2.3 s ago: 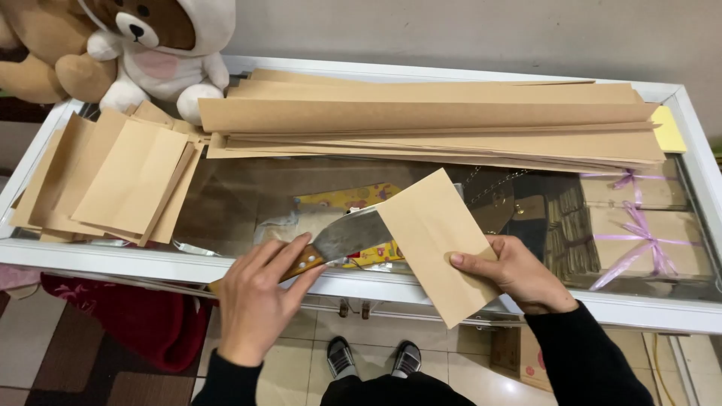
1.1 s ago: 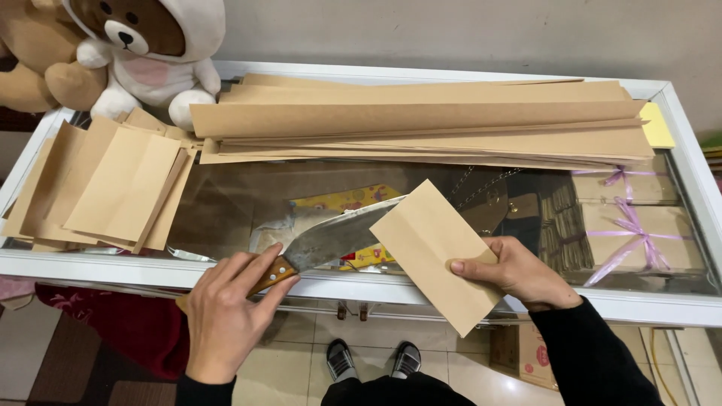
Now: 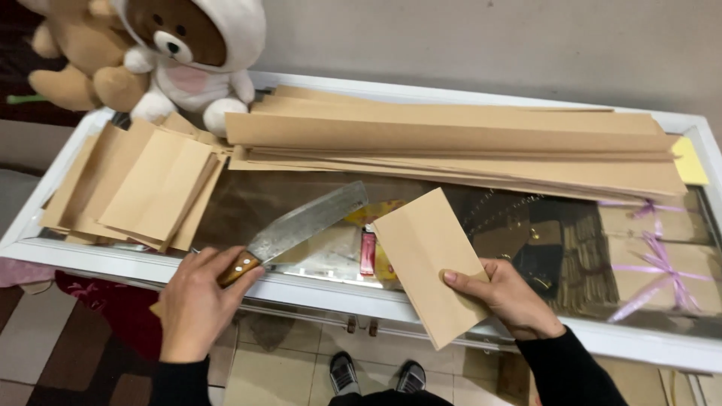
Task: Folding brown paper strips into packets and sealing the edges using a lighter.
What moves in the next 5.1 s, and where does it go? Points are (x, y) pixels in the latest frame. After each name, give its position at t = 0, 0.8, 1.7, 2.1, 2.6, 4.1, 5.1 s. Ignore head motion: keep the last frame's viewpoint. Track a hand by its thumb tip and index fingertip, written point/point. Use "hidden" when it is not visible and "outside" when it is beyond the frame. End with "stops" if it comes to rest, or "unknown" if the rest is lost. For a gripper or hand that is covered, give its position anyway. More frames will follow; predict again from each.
small folded brown paper: (434, 266) (415, 221) (328, 236) (315, 273) (105, 188) (195, 160) (195, 160)
long creased brown paper strip: (446, 135) (446, 135) (446, 135) (446, 135) (446, 135) (429, 200) (427, 127)
long curled brown paper strip: hidden hidden hidden hidden hidden (483, 147) (461, 89)
left hand: (262, 275)/(243, 250) (303, 244)/(310, 234) (321, 273)/(325, 244) (298, 292)/(300, 265) (86, 201)/(82, 185) (443, 217)/(462, 199) (467, 149)/(484, 89)
right hand: (446, 279)/(441, 283) (427, 242)/(406, 249) (382, 269)/(356, 239) (347, 270)/(342, 259) (327, 251)/(318, 253) outside/(655, 218) (595, 212)/(582, 226)

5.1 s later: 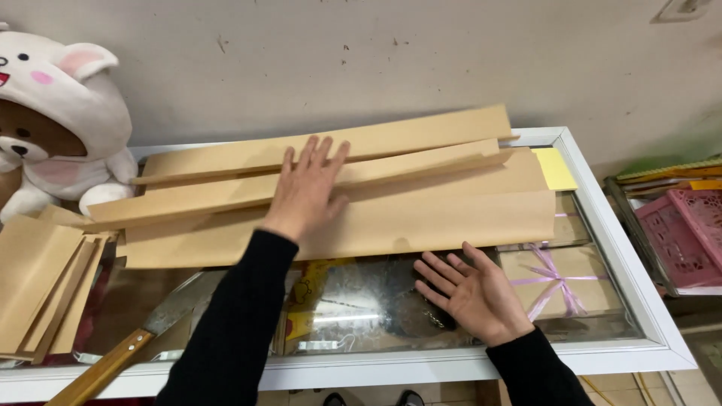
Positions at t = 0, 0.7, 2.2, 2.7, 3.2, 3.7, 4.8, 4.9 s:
long wide brown paper strip: (361, 228) (364, 245) (334, 193) (389, 235) (281, 280) (234, 298) (396, 296) (394, 300)
long creased brown paper strip: (305, 184) (301, 208) (312, 180) (315, 198) stops
left hand: (346, 199)/(348, 142) (380, 274)/(383, 267) (288, 183)/(296, 182) (331, 339)/(322, 323) (156, 322)/(162, 335) (114, 330)/(83, 355) (443, 327)/(444, 286) (451, 332)/(445, 289)
right hand: (462, 245)/(455, 259) (458, 223)/(446, 231) (347, 226)/(357, 186) (409, 248)/(398, 256) (442, 278)/(433, 276) (514, 282)/(517, 285) (516, 271)/(493, 295) (497, 284)/(501, 299)

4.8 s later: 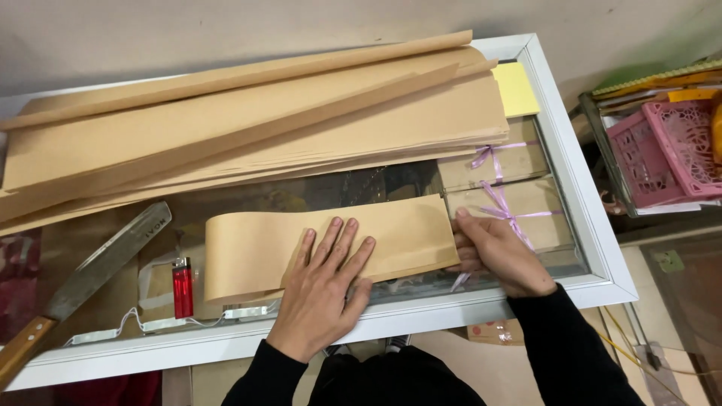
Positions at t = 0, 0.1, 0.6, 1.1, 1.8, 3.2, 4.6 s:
red lighter: (183, 288) (183, 288) (183, 288) (183, 288) (183, 288) (183, 288) (248, 203)
long wide brown paper strip: (333, 246) (329, 250) (331, 247) (332, 247) (398, 231) (390, 232) (392, 227)
left hand: (370, 281)/(372, 235) (378, 285)/(374, 239) (377, 283)/(376, 253) (378, 281)/(378, 252) (305, 277)/(298, 234) (195, 272)/(167, 255) (252, 215)/(254, 199)
right hand: (456, 211)/(435, 236) (435, 226)/(441, 242) (439, 233)/(449, 242) (439, 235)/(449, 242) (504, 217)/(517, 226) (297, 251)/(297, 223) (298, 250)/(281, 224)

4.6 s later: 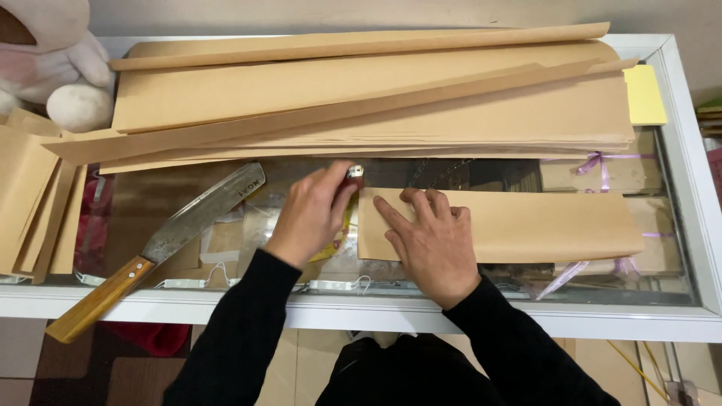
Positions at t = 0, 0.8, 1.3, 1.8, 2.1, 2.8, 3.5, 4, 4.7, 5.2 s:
red lighter: (351, 178) (346, 265) (355, 181) (354, 239) (300, 248) (273, 241) stops
long wide brown paper strip: (499, 226) (499, 229) (499, 228) (501, 228) (500, 237) (491, 254) (506, 324) (437, 338) (357, 369) (394, 360)
left hand: (355, 191)/(358, 175) (343, 279)/(358, 265) (358, 197)/(354, 183) (356, 255)/(361, 244) (303, 270)/(297, 231) (340, 248)/(321, 228) (375, 281)/(367, 263) (248, 343)/(302, 270) (291, 308)/(294, 307) (321, 331)/(319, 286)
right hand: (393, 233)/(376, 204) (393, 234)/(380, 206) (392, 234)/(379, 205) (391, 233)/(381, 205) (395, 232)/(400, 183) (425, 238)/(457, 196) (432, 354)/(430, 295) (474, 371)/(456, 342) (362, 341)/(364, 310) (398, 300)/(399, 295)

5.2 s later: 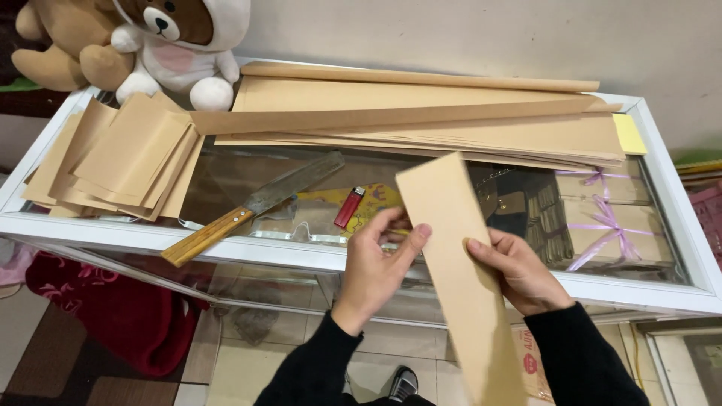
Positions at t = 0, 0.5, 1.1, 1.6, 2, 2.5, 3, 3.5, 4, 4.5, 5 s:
large knife with wooden handle: (259, 203) (259, 203) (259, 203) (259, 203) (259, 203) (271, 209) (321, 244) stops
long wide brown paper strip: (465, 276) (422, 254) (443, 266) (451, 261) (498, 276) (509, 282) (513, 286) (512, 289) (513, 292) stops
left hand: (427, 227)/(413, 211) (403, 219)/(416, 221) (401, 209)/(413, 208) (405, 198)/(418, 214) (260, 225)/(237, 192) (266, 242)/(249, 210) (318, 266)/(305, 239) (318, 266)/(303, 239) (316, 268)/(302, 239) stops
right hand: (463, 240)/(459, 244) (419, 282)/(424, 237) (538, 249)/(523, 219) (440, 228)/(436, 226) (479, 234)/(472, 245) (498, 245)/(489, 254) (505, 248)/(496, 256) (503, 249)/(493, 258) (504, 251)/(494, 259) (505, 250)/(495, 265) (504, 249)/(495, 267)

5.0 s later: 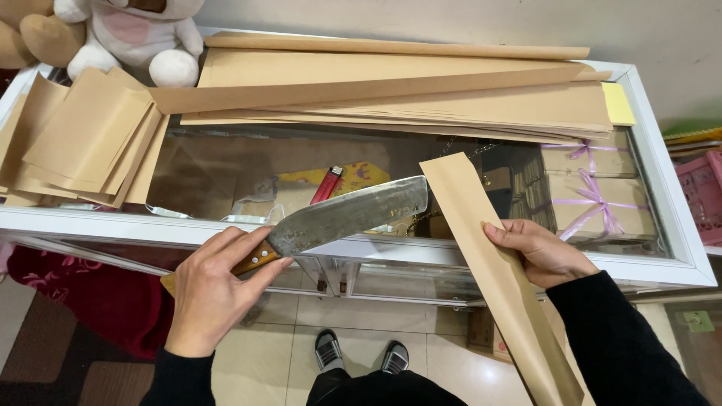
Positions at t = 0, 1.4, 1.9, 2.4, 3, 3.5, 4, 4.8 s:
large knife with wooden handle: (289, 236) (344, 171) (338, 175) (317, 224) (343, 260) (341, 249) (376, 222) (370, 226)
long wide brown paper strip: (496, 275) (426, 272) (440, 258) (520, 281) (522, 278) (500, 273) (477, 281) (474, 286)
left hand: (287, 260)/(271, 230) (395, 194)/(383, 202) (382, 188)/(373, 195) (316, 251)/(302, 223) (328, 290)/(321, 248) (329, 278)/(315, 241) (370, 245)/(354, 210) (363, 251)/(350, 221)
right hand: (485, 230)/(476, 248) (451, 226)/(433, 208) (424, 207)/(429, 207) (503, 223)/(494, 242) (505, 214)/(493, 230) (493, 218)/(484, 227) (461, 240)/(457, 246) (448, 245)/(458, 254)

